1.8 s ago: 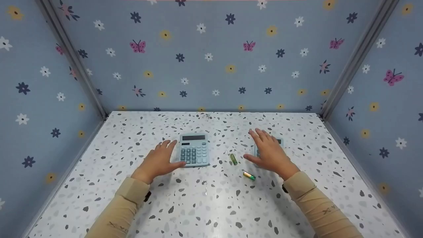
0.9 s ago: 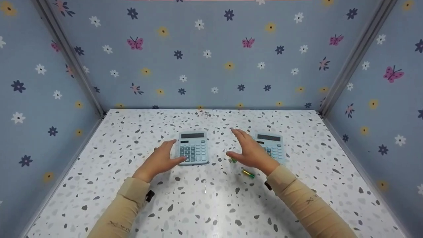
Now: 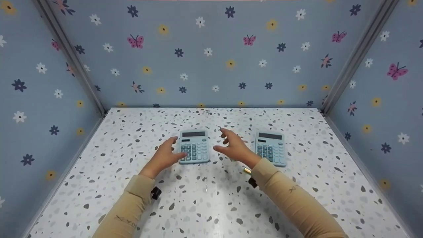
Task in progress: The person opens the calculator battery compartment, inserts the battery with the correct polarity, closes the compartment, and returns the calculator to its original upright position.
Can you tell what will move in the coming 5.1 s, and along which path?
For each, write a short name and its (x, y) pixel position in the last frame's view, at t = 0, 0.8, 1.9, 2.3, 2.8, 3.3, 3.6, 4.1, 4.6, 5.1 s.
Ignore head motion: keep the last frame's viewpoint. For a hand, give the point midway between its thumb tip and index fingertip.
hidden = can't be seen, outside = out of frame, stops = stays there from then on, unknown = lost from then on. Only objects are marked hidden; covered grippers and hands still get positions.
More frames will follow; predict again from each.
light blue calculator: (194, 146) (194, 146) (194, 147) (194, 147) (195, 145) (199, 142) (200, 140) (205, 139) (211, 140) (214, 142)
left hand: (177, 141) (180, 141) (182, 148) (182, 149) (184, 149) (187, 145) (189, 143) (194, 143) (199, 146) (205, 150)
right hand: (212, 135) (205, 139) (203, 145) (204, 146) (204, 143) (208, 139) (209, 136) (214, 134) (220, 136) (223, 138)

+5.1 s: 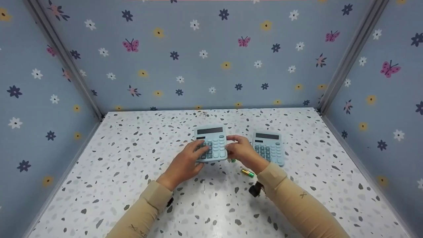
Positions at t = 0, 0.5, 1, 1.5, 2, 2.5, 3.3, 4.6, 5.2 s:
light blue calculator: (211, 143) (213, 145) (215, 148) (216, 150) (217, 149) (217, 147) (220, 151) stops
left hand: (202, 152) (203, 156) (203, 158) (205, 156) (206, 152) (203, 146) (204, 148) (208, 147) (210, 148)
right hand: (220, 139) (222, 139) (223, 140) (227, 138) (227, 135) (228, 134) (232, 137) (228, 139) (229, 139)

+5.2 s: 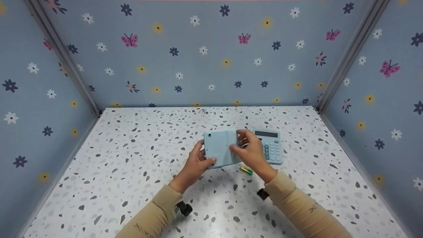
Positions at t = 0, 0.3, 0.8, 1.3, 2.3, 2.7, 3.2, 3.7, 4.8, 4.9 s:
light blue calculator: (223, 148) (223, 149) (222, 148) (223, 149) (222, 149) (222, 149) (219, 149) (215, 148) stops
small light blue battery cover: (236, 143) (237, 144) (237, 144) (237, 144) (235, 146) (235, 146) (240, 143) (250, 140) (257, 150) (258, 152)
left hand: (210, 145) (211, 146) (209, 145) (209, 146) (208, 146) (207, 146) (204, 146) (200, 145) stops
right hand: (228, 136) (229, 138) (229, 137) (230, 139) (228, 143) (228, 144) (234, 139) (243, 136) (251, 146) (251, 149)

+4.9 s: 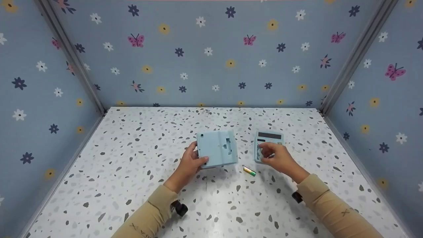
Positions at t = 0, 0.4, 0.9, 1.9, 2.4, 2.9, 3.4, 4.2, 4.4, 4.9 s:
small light blue battery cover: (261, 153) (261, 166) (264, 173) (267, 177) stops
right hand: (255, 150) (256, 163) (259, 169) (261, 174) (262, 172) (256, 165) (249, 165) (242, 169) stops

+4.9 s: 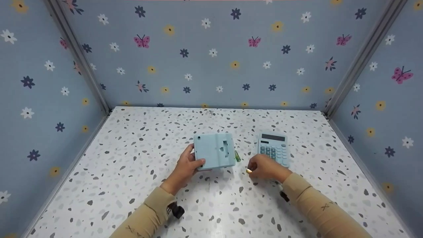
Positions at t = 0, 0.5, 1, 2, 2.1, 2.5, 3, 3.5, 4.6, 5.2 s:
green and gold battery: (251, 173) (251, 172) (251, 172) (250, 156) (250, 155) (249, 153) (249, 151) (247, 150) (240, 152) (236, 151)
right hand: (244, 171) (244, 171) (243, 171) (243, 155) (243, 154) (242, 152) (242, 149) (241, 147) (234, 146) (230, 146)

